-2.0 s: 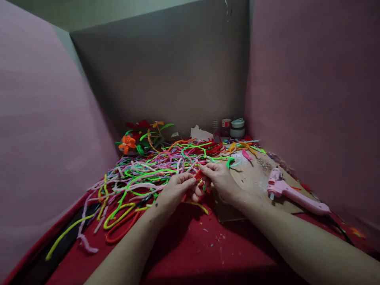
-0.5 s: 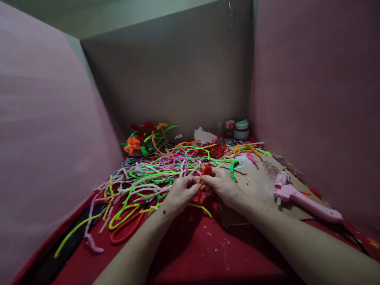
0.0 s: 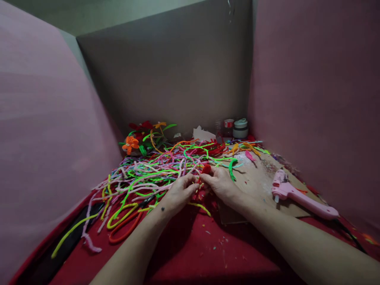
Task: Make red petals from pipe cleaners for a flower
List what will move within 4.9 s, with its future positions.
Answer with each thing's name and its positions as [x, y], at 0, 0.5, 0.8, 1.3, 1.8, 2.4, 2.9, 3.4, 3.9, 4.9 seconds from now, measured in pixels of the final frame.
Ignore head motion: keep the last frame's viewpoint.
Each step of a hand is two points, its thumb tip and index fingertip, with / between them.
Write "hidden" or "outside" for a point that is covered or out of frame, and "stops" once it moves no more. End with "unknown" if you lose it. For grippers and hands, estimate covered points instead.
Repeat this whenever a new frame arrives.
red pipe-cleaner petal: [205, 172] [203, 177] [203, 175] [202, 173] [204, 172] [202, 172] [202, 173] [202, 176] [203, 177] [195, 176]
left hand: [202, 184]/[200, 189] [206, 183]/[201, 187] [205, 180]/[199, 188] [204, 181]/[200, 188] [201, 180]/[202, 185] [198, 180]/[199, 185] [199, 180]/[200, 186] [197, 183]/[199, 182] [197, 183]/[197, 184] [194, 182]/[195, 171]

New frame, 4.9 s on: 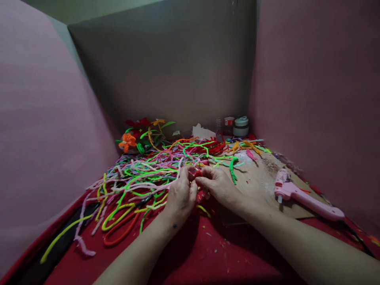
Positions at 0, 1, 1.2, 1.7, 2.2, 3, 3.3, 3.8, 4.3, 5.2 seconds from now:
red pipe-cleaner petal: [195, 175] [202, 177] [201, 174] [201, 177] [201, 177] [199, 181] [200, 181] [200, 183] [225, 168] [223, 169]
left hand: [194, 181]/[195, 170] [206, 183]/[202, 190] [204, 182]/[197, 190] [204, 184]/[198, 189] [204, 183]/[199, 188] [202, 184]/[195, 192] [202, 186]/[196, 192] [200, 186]/[194, 192] [225, 173]/[218, 177] [172, 153]/[171, 156]
right hand: [196, 179]/[199, 182] [201, 168]/[200, 172] [204, 162]/[200, 167] [201, 167]/[202, 174] [201, 167]/[207, 177] [198, 173]/[201, 179] [199, 174]/[205, 180] [200, 177]/[204, 183] [194, 205]/[186, 202] [178, 242]/[186, 243]

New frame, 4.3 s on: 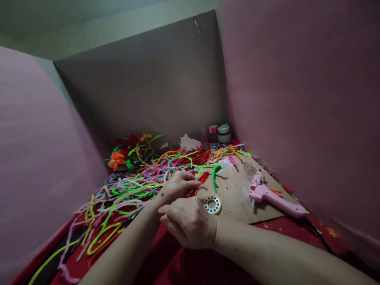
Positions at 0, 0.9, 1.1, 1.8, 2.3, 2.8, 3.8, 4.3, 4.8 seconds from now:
long red pipe cleaner: hidden hidden hidden hidden [157, 160] [161, 163] [106, 162] [136, 172] [151, 163]
left hand: [202, 184]/[197, 189] [153, 170]/[153, 173] [156, 175]/[155, 183] [174, 194]/[177, 183] [174, 193]/[176, 180] [166, 183]/[161, 174] [108, 159]/[113, 153] [126, 186]/[130, 185] [146, 187]/[151, 185]
right hand: [163, 222]/[160, 219] [157, 260]/[166, 259] [157, 257]/[166, 259] [161, 242]/[165, 250] [167, 158]/[164, 161] [166, 172]/[168, 172] [136, 184]/[133, 178] [134, 166]/[136, 168] [178, 170]/[177, 172]

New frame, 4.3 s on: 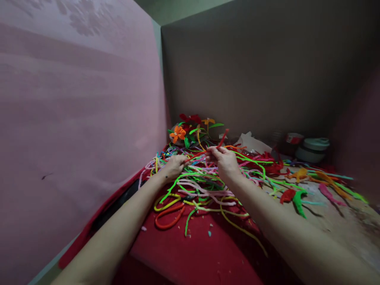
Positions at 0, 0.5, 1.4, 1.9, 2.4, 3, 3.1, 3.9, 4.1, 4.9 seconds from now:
long red pipe cleaner: [205, 153] [230, 151] [249, 179] [242, 181] [241, 189] [233, 207] [231, 205] [221, 177] [222, 178] [243, 174]
left hand: [190, 161]/[191, 161] [223, 175]/[222, 174] [243, 167]/[243, 173] [220, 167]/[223, 165] [219, 161]/[220, 162] [234, 168]/[230, 168] [231, 168]/[227, 168] [202, 149]/[201, 156] [206, 151]/[203, 157] [178, 212]/[182, 208]
right hand: [211, 147]/[210, 149] [258, 171]/[258, 174] [263, 178]/[263, 178] [269, 175]/[260, 176] [270, 177]/[272, 181] [245, 196]/[239, 194] [241, 203]/[236, 202] [245, 202]/[239, 204] [245, 201]/[239, 203] [256, 195]/[252, 195]

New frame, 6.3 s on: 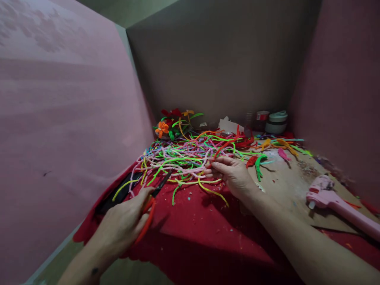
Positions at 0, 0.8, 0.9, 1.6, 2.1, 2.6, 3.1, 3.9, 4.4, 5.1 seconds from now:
long red pipe cleaner: [223, 146] [227, 149] [227, 149] [227, 150] [226, 147] [226, 150] [228, 154] [229, 156] [230, 163] [234, 160]
scissors with red and yellow handles: hidden [198, 178] [198, 178] [200, 177] [202, 178] [202, 179] [201, 180] [200, 161] [198, 163] [194, 182]
right hand: [211, 163]/[212, 163] [210, 165]/[209, 165] [210, 166]/[209, 166] [210, 166]/[211, 167] [209, 168]/[211, 169] [218, 157]/[217, 156] [218, 159]/[220, 161] [214, 161]/[217, 162] [208, 169]/[207, 170] [213, 160]/[213, 163]

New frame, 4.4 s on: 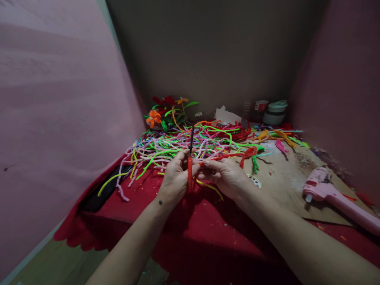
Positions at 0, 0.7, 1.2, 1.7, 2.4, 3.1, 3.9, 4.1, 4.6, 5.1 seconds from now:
long red pipe cleaner: [227, 156] [232, 153] [231, 153] [231, 153] [230, 153] [224, 156] [223, 157] [217, 151] [210, 156] [209, 154]
scissors with red and yellow handles: [191, 155] [187, 176] [189, 176] [189, 177] [186, 175] [189, 156] [186, 154] [184, 157] [176, 163] [172, 163]
left hand: [204, 165]/[197, 152] [183, 187]/[189, 173] [184, 185]/[188, 179] [185, 188]/[191, 180] [182, 187]/[187, 179] [202, 166]/[197, 151] [202, 165]/[196, 154] [201, 170]/[194, 157] [189, 176]/[184, 162] [183, 177]/[179, 162]
right hand: [202, 162]/[202, 164] [208, 153]/[208, 155] [207, 155]/[206, 156] [205, 156]/[205, 159] [205, 155]/[204, 160] [203, 161]/[201, 166] [203, 162]/[199, 164] [206, 156]/[204, 160] [218, 145]/[220, 149] [218, 147]/[221, 147]

